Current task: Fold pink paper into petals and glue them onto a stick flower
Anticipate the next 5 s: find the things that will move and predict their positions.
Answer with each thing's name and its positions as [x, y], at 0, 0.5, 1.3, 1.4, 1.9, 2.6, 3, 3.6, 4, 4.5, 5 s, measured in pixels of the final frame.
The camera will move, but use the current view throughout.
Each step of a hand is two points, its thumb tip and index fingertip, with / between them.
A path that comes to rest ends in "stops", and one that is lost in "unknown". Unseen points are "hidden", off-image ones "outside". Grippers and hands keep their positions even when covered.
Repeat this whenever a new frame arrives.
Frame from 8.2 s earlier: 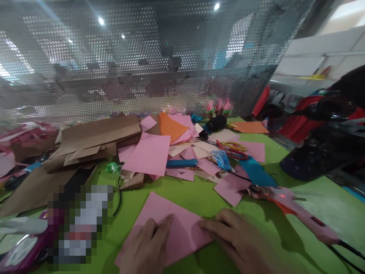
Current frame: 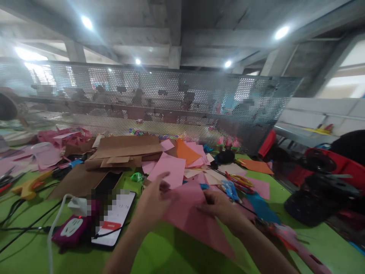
pink paper sheet with folds: [191, 213] [195, 202] [187, 211] [191, 214] [197, 237] [194, 211] [191, 208] [195, 198] [194, 198] [190, 194] [197, 210]
left hand: [176, 194]/[170, 177] [181, 190]/[178, 196] [180, 196]/[179, 195] [184, 201]/[185, 197] [190, 214]/[192, 198] [181, 197]/[181, 195] [180, 201]/[181, 198] [179, 200]/[186, 201] [190, 212]/[189, 203] [183, 202]/[180, 196] [193, 209]/[193, 208]
right hand: [195, 206]/[193, 201] [204, 196]/[199, 191] [213, 188]/[206, 183] [207, 195]/[203, 182] [208, 220]/[209, 221] [211, 216]/[208, 208] [210, 216]/[206, 207] [211, 201]/[213, 208] [211, 202]/[214, 209] [204, 208]/[205, 213] [203, 200]/[195, 194]

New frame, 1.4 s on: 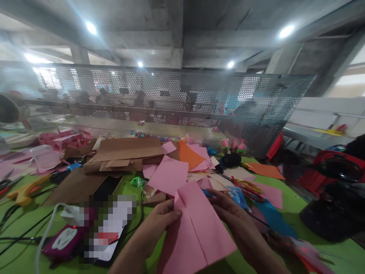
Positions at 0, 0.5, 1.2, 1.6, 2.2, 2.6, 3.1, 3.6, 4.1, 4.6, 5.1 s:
pink paper sheet with folds: [195, 227] [202, 258] [199, 225] [195, 221] [199, 208] [198, 208] [194, 204] [202, 224] [201, 229] [202, 221] [201, 229]
left hand: [186, 212]/[189, 207] [193, 228]/[196, 209] [183, 207]/[184, 204] [182, 212]/[183, 207] [181, 211]/[189, 212] [194, 226]/[192, 214] [186, 213]/[182, 205] [197, 223]/[197, 220] [198, 223]/[198, 216] [185, 210]/[182, 219] [185, 217]/[182, 227]
right hand: [213, 206]/[207, 189] [215, 237]/[217, 238] [218, 230]/[215, 222] [216, 231]/[212, 219] [217, 212]/[220, 220] [217, 213]/[220, 221] [209, 221]/[210, 225] [208, 212]/[200, 204] [205, 212]/[200, 207] [199, 220]/[197, 209] [210, 220]/[202, 215]

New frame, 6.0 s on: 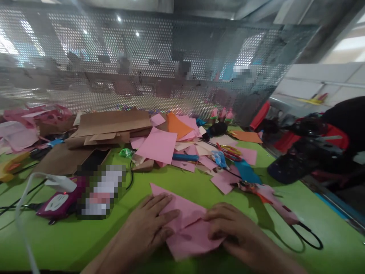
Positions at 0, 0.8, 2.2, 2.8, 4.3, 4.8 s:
pink paper sheet with folds: [185, 221] [183, 221] [175, 211] [178, 205] hidden [176, 217]
blue utility knife: [185, 158] [185, 158] [185, 158] [185, 158] [182, 157] [201, 158]
left hand: [172, 228]/[181, 211] [164, 238]/[175, 237] [159, 245]/[170, 227] [192, 259]/[194, 220] unknown
right hand: [222, 235]/[210, 241] [226, 225]/[206, 219] [202, 204]/[199, 201] [209, 202]/[202, 188] [186, 161]/[179, 154] [213, 162]/[202, 153]

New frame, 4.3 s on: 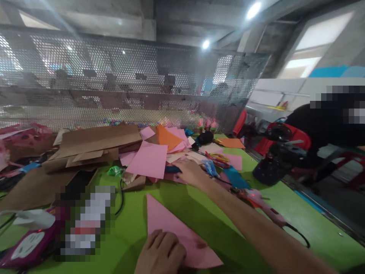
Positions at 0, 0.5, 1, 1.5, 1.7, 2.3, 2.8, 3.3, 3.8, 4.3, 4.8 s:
pink paper sheet with folds: hidden [172, 238] [173, 235] [170, 229] [174, 229] [172, 228] [169, 228] [169, 229] [170, 236] [167, 253] [165, 245]
blue utility knife: [173, 170] [192, 169] [205, 209] [207, 209] [207, 209] [207, 209] [207, 209] [207, 209] [210, 211] [223, 235] [227, 252]
right hand: [177, 173]/[171, 166] [203, 172]/[193, 164] [219, 219]/[206, 203] [201, 244]/[204, 246] [201, 238]/[208, 244] [204, 238]/[197, 236] [204, 268]/[179, 249] [222, 230]/[210, 218] [218, 218]/[206, 203] [230, 248]/[215, 225] [239, 257]/[216, 237]

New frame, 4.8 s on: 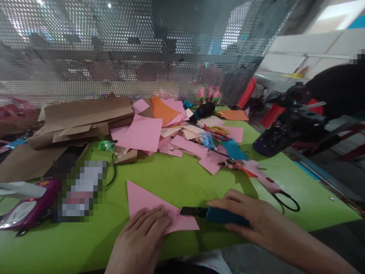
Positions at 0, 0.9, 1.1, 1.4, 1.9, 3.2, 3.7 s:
pink paper sheet with folds: [157, 210] [153, 208] [154, 208] [154, 209] [156, 209] [165, 201] [165, 202]
blue utility knife: [218, 215] [215, 219] [214, 222] [211, 224] [208, 230] [195, 225] [194, 227]
left hand: [157, 229]/[171, 220] [170, 238]/[181, 212] [178, 255]/[184, 213] [177, 253]/[184, 212] [182, 250]/[187, 210] [174, 231]/[180, 199] [151, 217]/[162, 196]
right hand: [229, 219]/[208, 203] [226, 223]/[206, 206] [227, 224]/[207, 212] [227, 228]/[206, 215] [224, 235]/[202, 220] [212, 232]/[190, 216] [208, 234]/[188, 217]

